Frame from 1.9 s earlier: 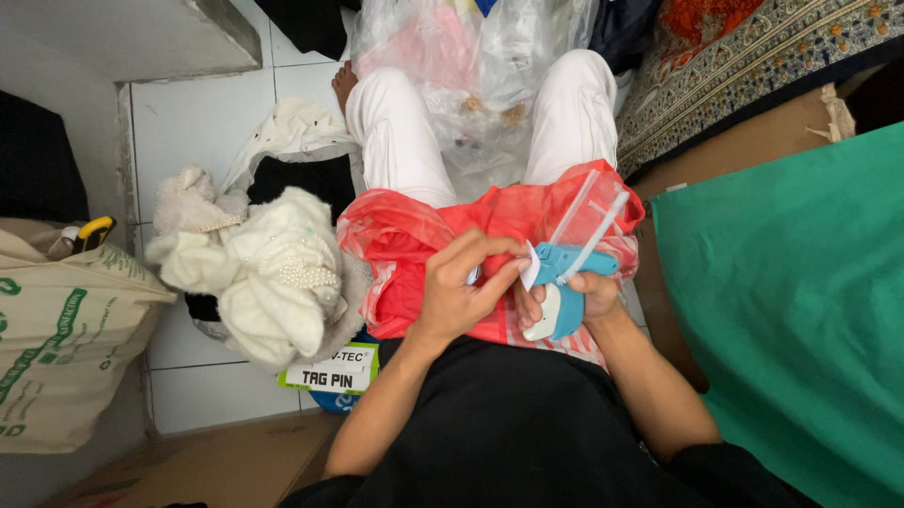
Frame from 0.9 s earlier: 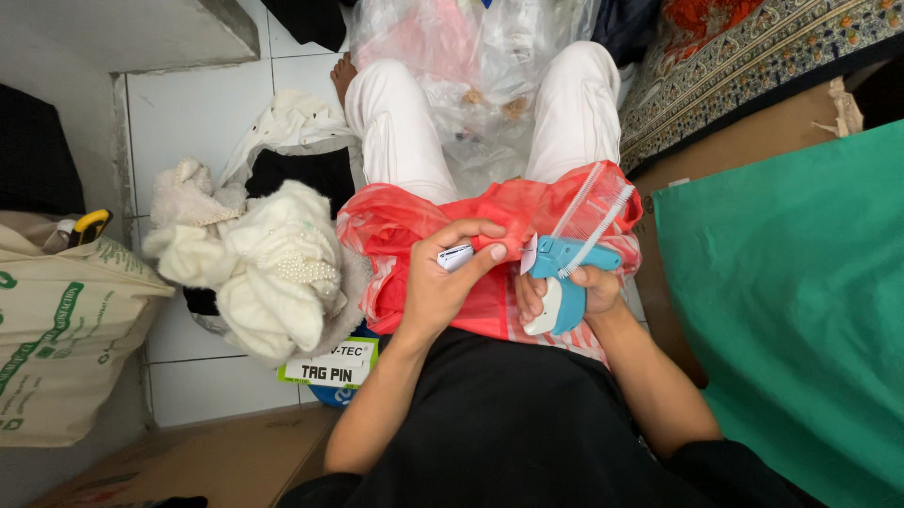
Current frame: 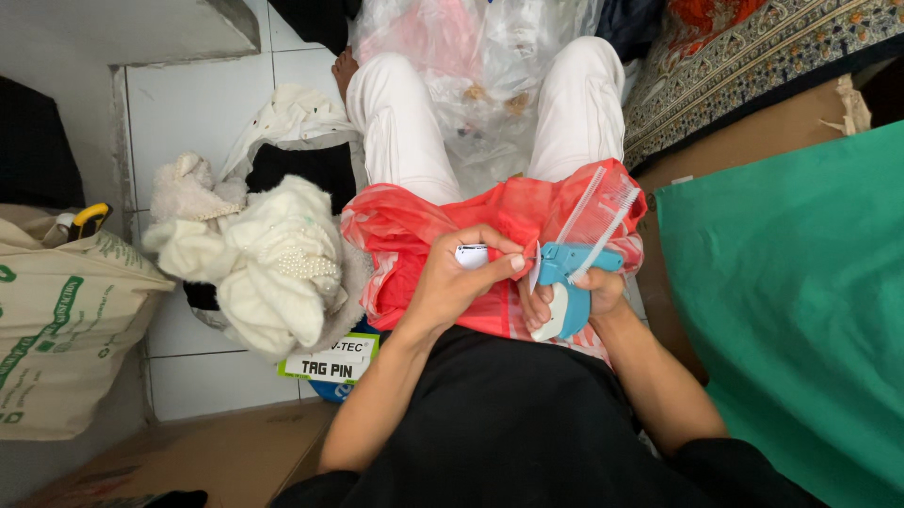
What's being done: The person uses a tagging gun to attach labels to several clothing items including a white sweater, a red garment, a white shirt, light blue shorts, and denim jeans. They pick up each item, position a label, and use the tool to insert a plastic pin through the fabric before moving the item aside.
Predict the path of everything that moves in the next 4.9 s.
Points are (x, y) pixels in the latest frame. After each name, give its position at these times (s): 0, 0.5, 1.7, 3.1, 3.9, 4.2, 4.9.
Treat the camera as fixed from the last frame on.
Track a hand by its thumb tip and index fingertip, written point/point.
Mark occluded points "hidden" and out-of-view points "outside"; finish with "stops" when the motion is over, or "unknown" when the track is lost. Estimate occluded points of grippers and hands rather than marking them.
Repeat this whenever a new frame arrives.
blue tagging gun: (572, 274) (570, 275) (575, 276) (664, 253) (623, 163) (625, 94) (644, 32)
red patterned garment: (492, 240) (493, 239) (490, 248) (498, 255) (243, 248) (257, 267) (224, 258)
stack of white labels: (470, 255) (473, 258) (381, 253) (400, 265) hidden hidden hidden
left hand: (526, 262)/(521, 247) (530, 268)/(527, 250) (429, 230)/(426, 220) (431, 237)/(433, 227) (233, 307)/(228, 300) (210, 257)/(203, 254) outside
right hand: (577, 288)/(542, 305) (568, 292)/(548, 296) (583, 301)/(541, 306) (693, 269)/(641, 263) (644, 165)/(592, 172) (646, 90)/(597, 102) (662, 24)/(619, 41)

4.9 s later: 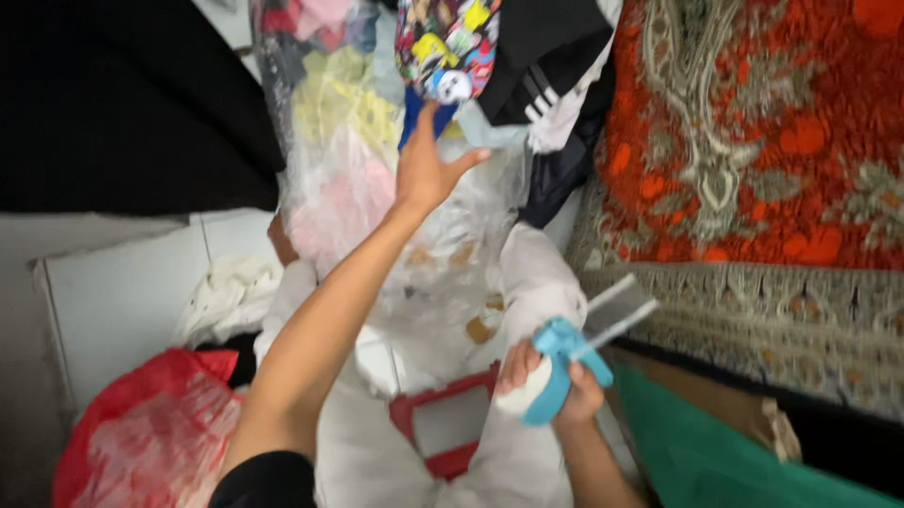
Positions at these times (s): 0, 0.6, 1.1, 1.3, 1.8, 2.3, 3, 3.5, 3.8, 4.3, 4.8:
blue tagging gun: (555, 367) outside (507, 196) (472, 307) (567, 33) (514, 146) (495, 308) (464, 359) (460, 390) outside outside
white pinstriped shirt: hidden hidden outside outside outside (471, 74) (390, 277) (378, 358) outside outside outside
plain white shirt: hidden hidden outside outside outside (395, 44) (321, 231) (367, 438) stops
bundle of colorful clothes: (466, 49) outside (436, 120) (408, 263) outside stops
left hand: (483, 150)/(437, 100) outside (439, 214)/(420, 209) (409, 312)/(393, 306) (444, 70)/(386, 48) (448, 167)/(421, 164) (353, 285)/(344, 271) (389, 334)/(369, 315) (443, 478)/(414, 428) outside outside
right hand: (572, 367)/(531, 369) outside (484, 156)/(495, 170) (443, 265)/(468, 268) outside/(550, 15) (505, 124)/(510, 135) (477, 299)/(471, 302) (423, 358)/(432, 365) (404, 411)/(419, 390) outside outside

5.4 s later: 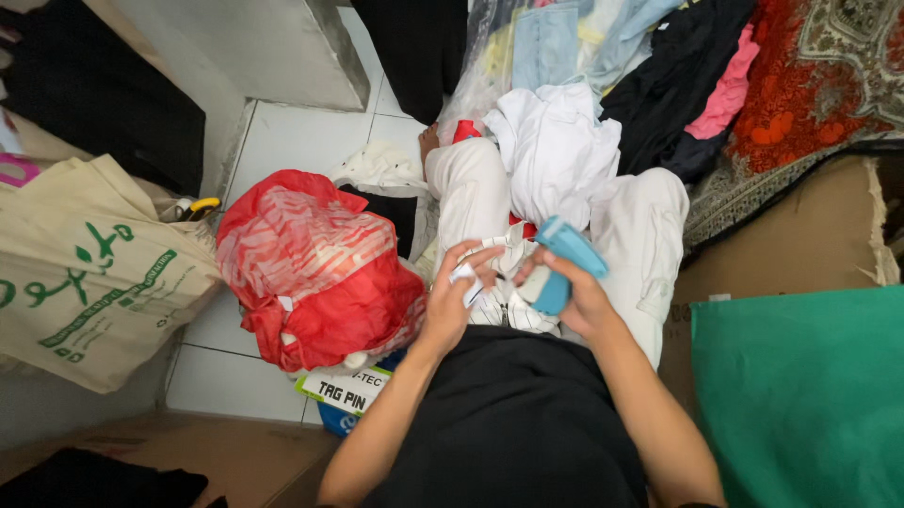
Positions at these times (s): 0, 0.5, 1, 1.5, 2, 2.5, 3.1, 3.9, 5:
blue tagging gun: (562, 260) (557, 280) (555, 286) (553, 288) (548, 287) (553, 284) (573, 284) (555, 299) (551, 304)
white pinstriped shirt: (506, 285) (506, 285) (506, 285) (506, 285) (506, 285) (506, 285) (487, 274) (481, 265) (484, 255)
stack of white labels: (466, 279) (473, 274) (468, 276) (467, 279) (472, 285) (484, 293) (471, 292) (451, 289) (479, 308)
left hand: (477, 282)/(482, 242) (508, 269)/(497, 252) (506, 265)/(491, 264) (504, 267)/(489, 266) (508, 271)/(499, 266) (510, 278)/(511, 265) (480, 306)/(477, 274) (481, 275)/(484, 269) (501, 278)/(504, 274)
right hand: (545, 251)/(535, 264) (529, 271)/(524, 294) (523, 281)/(523, 303) (520, 284)/(519, 306) (520, 285)/(520, 308) (532, 280)/(525, 303) (559, 281)/(546, 298) (537, 303)/(531, 319) (527, 311)/(519, 327)

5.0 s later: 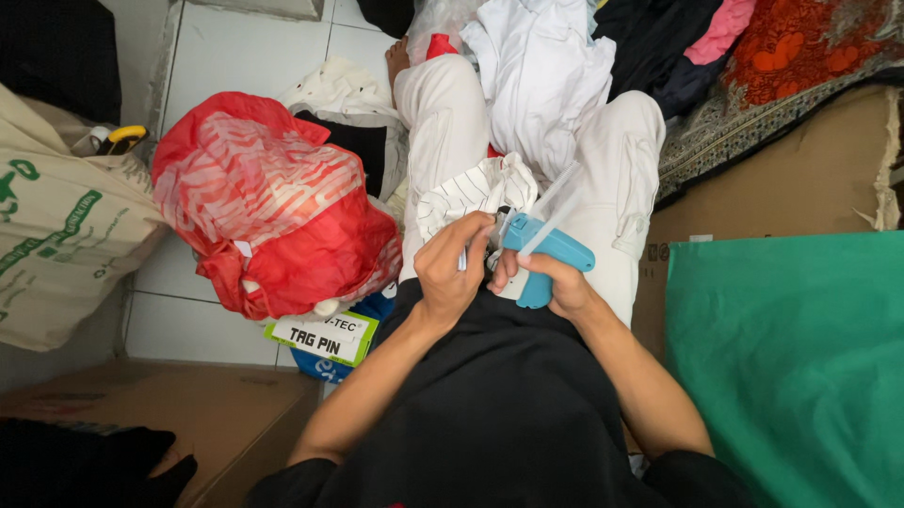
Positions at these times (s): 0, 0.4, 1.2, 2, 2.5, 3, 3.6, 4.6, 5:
blue tagging gun: (542, 253) (541, 253) (536, 252) (538, 252) (538, 250) (541, 253) (541, 258) (331, 171) (308, 236)
white pinstriped shirt: (477, 205) (476, 203) (475, 203) (488, 199) (485, 197) (489, 199) (456, 221) (263, 199) (249, 230)
stack of white labels: (463, 260) (464, 266) (472, 265) (460, 244) (460, 244) (434, 250) (401, 258) hidden hidden
left hand: (488, 225)/(493, 221) (487, 229)/(496, 225) (490, 229)/(500, 226) (503, 228)/(502, 218) (505, 228)/(503, 223) (502, 228)/(490, 196) (444, 233)/(433, 260) (342, 222)/(322, 215) (290, 269)/(242, 267)
right hand: (517, 261)/(506, 278) (514, 263)/(505, 278) (508, 256)/(498, 274) (528, 256)/(514, 278) (526, 253)/(523, 274) (535, 260)/(516, 281) (541, 262)/(523, 284) (300, 189)/(286, 170) (316, 242)/(293, 217)

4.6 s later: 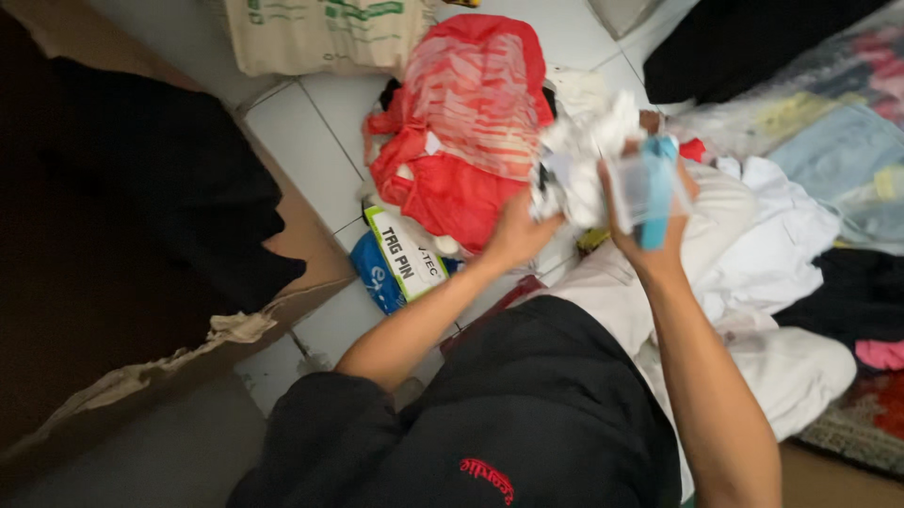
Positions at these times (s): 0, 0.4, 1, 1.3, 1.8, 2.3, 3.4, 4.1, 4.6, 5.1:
blue tagging gun: (654, 190) (509, 189) (700, 155) (763, 263) (720, 284) outside (713, 322) (876, 374) (770, 332) (770, 359)
white pinstriped shirt: (586, 158) (497, 150) (488, 163) stops
plain white shirt: (763, 240) (763, 240) (763, 240) (757, 237) (760, 241) (894, 272) (687, 265) (707, 289) (710, 304) (751, 303)
stack of white labels: hidden hidden hidden hidden hidden hidden hidden hidden (641, 258) (663, 280)
left hand: (572, 215)/(558, 194) (475, 197)/(444, 161) (497, 166)/(503, 146) (664, 228)/(661, 244) (695, 308)/(694, 328) (733, 278)/(732, 206) (620, 241)/(624, 202) (623, 180)/(640, 152) (666, 273)/(674, 265) (675, 294)/(709, 249)
right hand: (612, 177)/(621, 156) (510, 199)/(514, 165) (684, 153)/(704, 145) (739, 242)/(762, 264) (693, 271)/(698, 276) outside (665, 305)/(709, 300) (830, 334)/(859, 326) (732, 302)/(731, 289) (733, 332)/(729, 310)

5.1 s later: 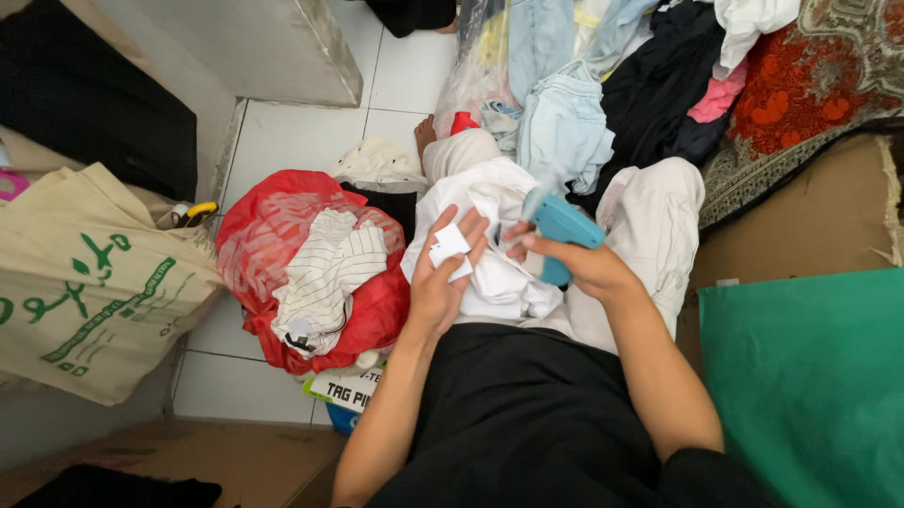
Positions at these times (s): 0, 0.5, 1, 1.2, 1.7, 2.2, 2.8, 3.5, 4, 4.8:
blue tagging gun: (562, 231) (547, 265) (545, 267) (543, 265) (616, 275) (575, 267) (556, 275) (550, 283) (541, 280) (538, 277)
stack of white labels: (452, 257) (464, 261) (473, 270) (478, 270) (472, 262) (465, 254) (465, 264) (482, 268) (475, 264) (472, 264)
left hand: (466, 258)/(455, 209) (477, 247)/(495, 245) (485, 251)/(499, 264) (491, 254)/(496, 264) (517, 274)/(483, 254) (496, 237)/(482, 230) (499, 247)/(501, 228) (519, 250)/(521, 242) (504, 246)/(506, 240) (500, 247)/(502, 244)
right hand: (520, 242)/(511, 228) (504, 289)/(501, 279) (504, 284)/(502, 285) (506, 276)/(504, 284) (635, 274)/(581, 293) (569, 262)/(540, 276) (538, 273)/(516, 287) (545, 275)/(519, 306) (530, 262)/(521, 293) (522, 261)/(523, 292)

